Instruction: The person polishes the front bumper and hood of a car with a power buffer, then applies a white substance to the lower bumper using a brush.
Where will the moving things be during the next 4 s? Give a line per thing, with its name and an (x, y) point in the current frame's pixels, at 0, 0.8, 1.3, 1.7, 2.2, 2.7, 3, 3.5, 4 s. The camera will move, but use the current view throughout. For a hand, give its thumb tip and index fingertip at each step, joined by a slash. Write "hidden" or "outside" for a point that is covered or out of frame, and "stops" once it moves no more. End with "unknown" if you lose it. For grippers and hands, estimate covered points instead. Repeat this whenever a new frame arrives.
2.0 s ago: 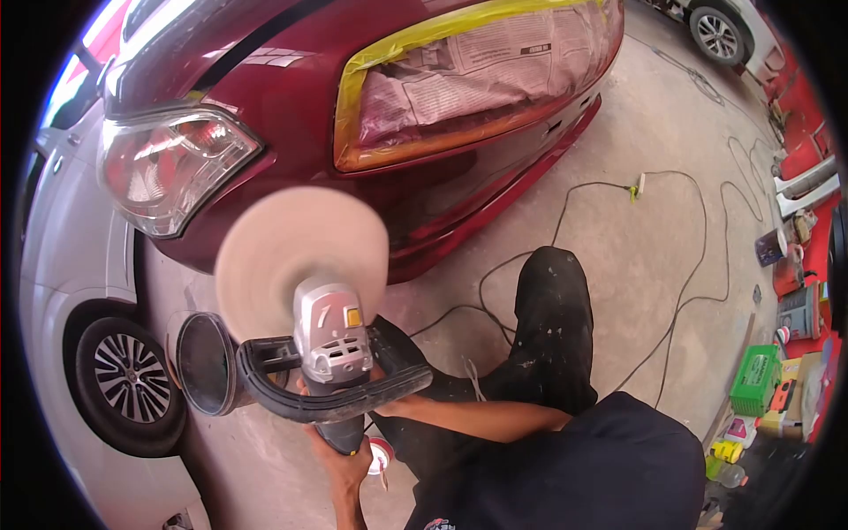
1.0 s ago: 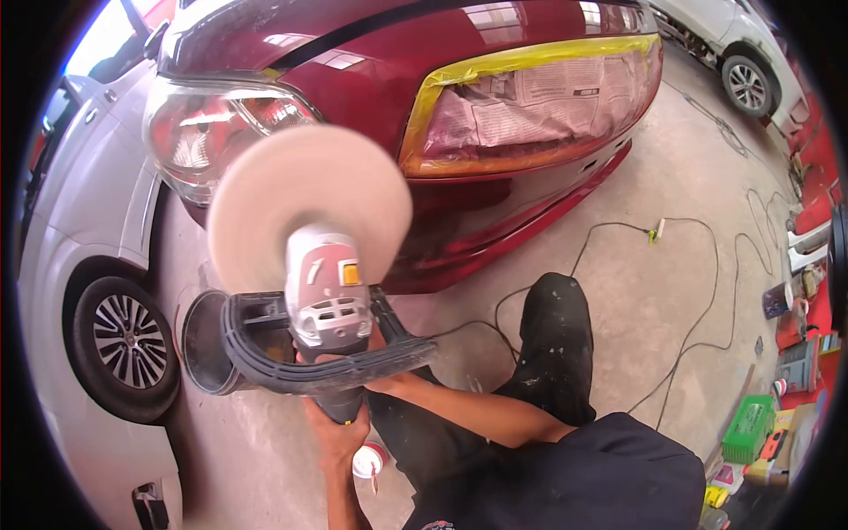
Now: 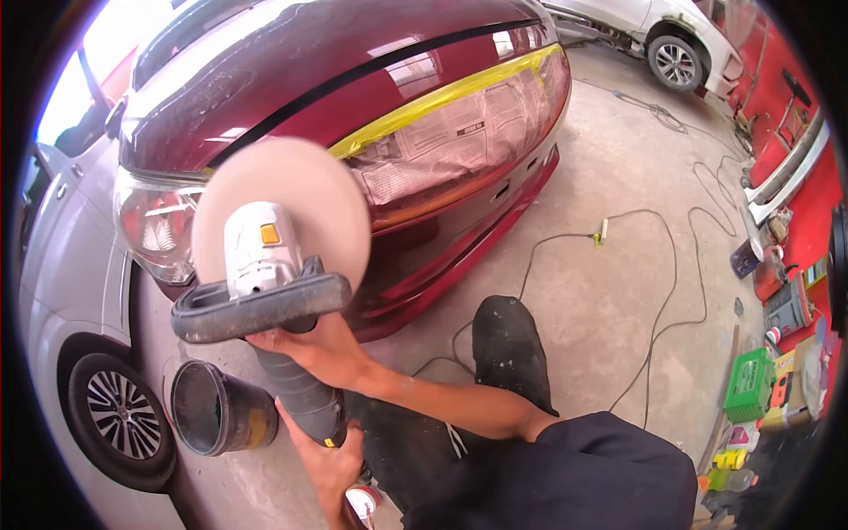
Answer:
power buffer with wool pad: (272, 285) (493, 129) (293, 280) (435, 161) (279, 315) (388, 184) (369, 200) (248, 324) (349, 353)
left hand: (344, 425)/(273, 397) (534, 264)/(459, 209) (393, 402)/(326, 376) (467, 314)/(410, 253) (371, 429)/(309, 405) (433, 332)/(366, 272) (420, 343)/(356, 286) (300, 427)/(256, 405) (349, 438)/(323, 410)
right hand: (252, 335)/(255, 290) (511, 99)/(469, 126) (282, 317)/(283, 278) (453, 135)/(415, 166) (267, 361)/(268, 325) (411, 157)/(377, 184) (377, 182)/(358, 202) (248, 394)/(257, 349) (352, 399)/(340, 379)

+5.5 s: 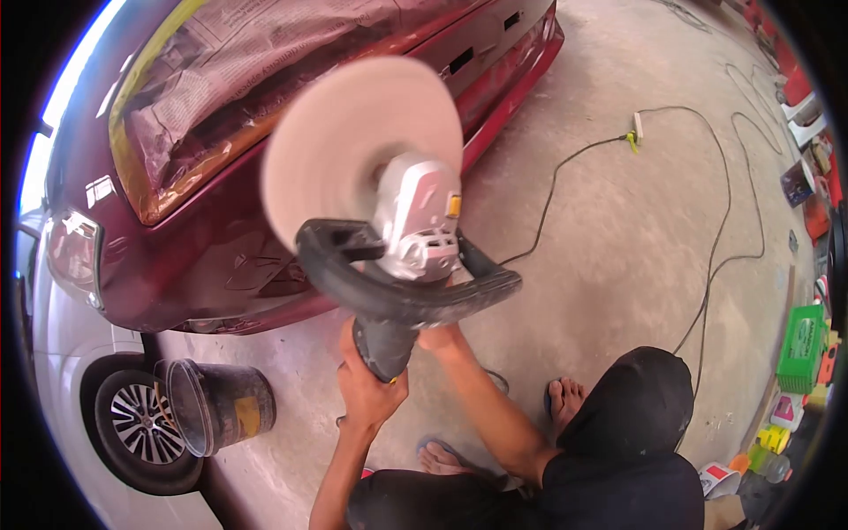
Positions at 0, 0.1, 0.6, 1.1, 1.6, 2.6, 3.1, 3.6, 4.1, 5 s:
power buffer with wool pad: (404, 238) (433, 224) (315, 356) (414, 253) (300, 367) (239, 359) (215, 374) (367, 257) (330, 317) (312, 340)
left hand: (398, 358)/(352, 316) (408, 344)/(368, 296) (341, 428)/(303, 407) (380, 368)/(349, 321) (332, 433)/(289, 418) (308, 439)/(272, 424) (331, 431)/(274, 420) (388, 387)/(339, 348) (354, 414)/(313, 389) (333, 417)/(294, 388)
right hand: (391, 296)/(393, 269) (421, 277)/(409, 260) (338, 380)/(327, 361) (410, 292)/(377, 267) (305, 422)/(306, 391) (261, 435)/(256, 410) (231, 441)/(230, 396) (356, 321)/(364, 292) (341, 377)/(339, 363) (315, 391)/(297, 351)

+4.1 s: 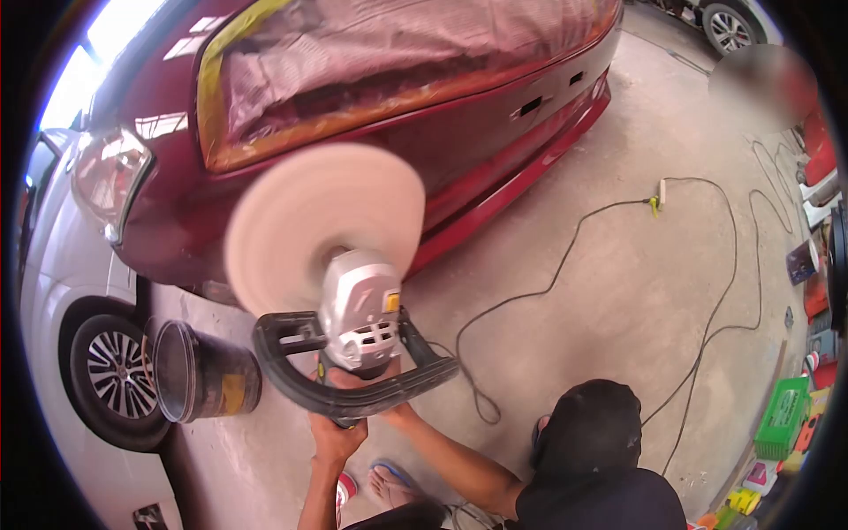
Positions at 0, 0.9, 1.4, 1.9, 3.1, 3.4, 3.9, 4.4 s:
power buffer with wool pad: (355, 311) (343, 328) (258, 399) (151, 480) (294, 515) (315, 505) (347, 491) (336, 500)
gray bucket with yellow label: (205, 374) (205, 374) (205, 374) (205, 374) (193, 388) (189, 418) outside outside
small red and white tub of compound: (344, 489) (344, 489) (344, 489) (339, 487) (305, 469) stops
left hand: (357, 410)/(325, 376) (333, 410)/(304, 372) (252, 495)/(232, 484) (334, 503)/(300, 476) (174, 425)/(184, 426) (185, 461)/(193, 460) outside outside
right hand: (352, 372)/(352, 358) (338, 376)/(322, 335) (264, 434)/(262, 387) outside/(108, 440) outside/(288, 472) outside/(309, 448) outside/(331, 435) outside/(322, 441)

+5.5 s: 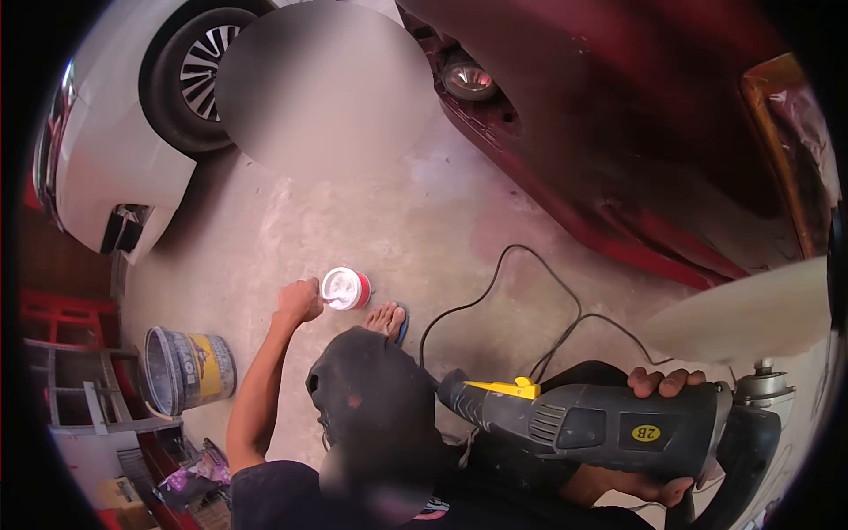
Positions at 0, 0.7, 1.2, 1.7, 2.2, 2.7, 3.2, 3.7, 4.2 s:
power buffer with wool pad: (682, 427) (632, 438) outside outside outside outside outside (596, 526) outside
small red-handled brush: (326, 298) (448, 153) (460, 143) (470, 148) (508, 181) (543, 215) (570, 243) (532, 197) (557, 212)
left hand: (311, 296)/(308, 291) (434, 169)/(441, 171) (453, 158)/(456, 153) (465, 163)/(464, 161) (499, 192)/(496, 192) (533, 232)/(530, 230) (543, 248)/(544, 246) (507, 205)/(506, 203) (536, 225)/(540, 220)
right hand: (671, 508)/(704, 376) outside/(686, 399) outside/(662, 507) outside outside outside/(616, 516) outside/(623, 496) outside/(631, 487) outside/(622, 494)

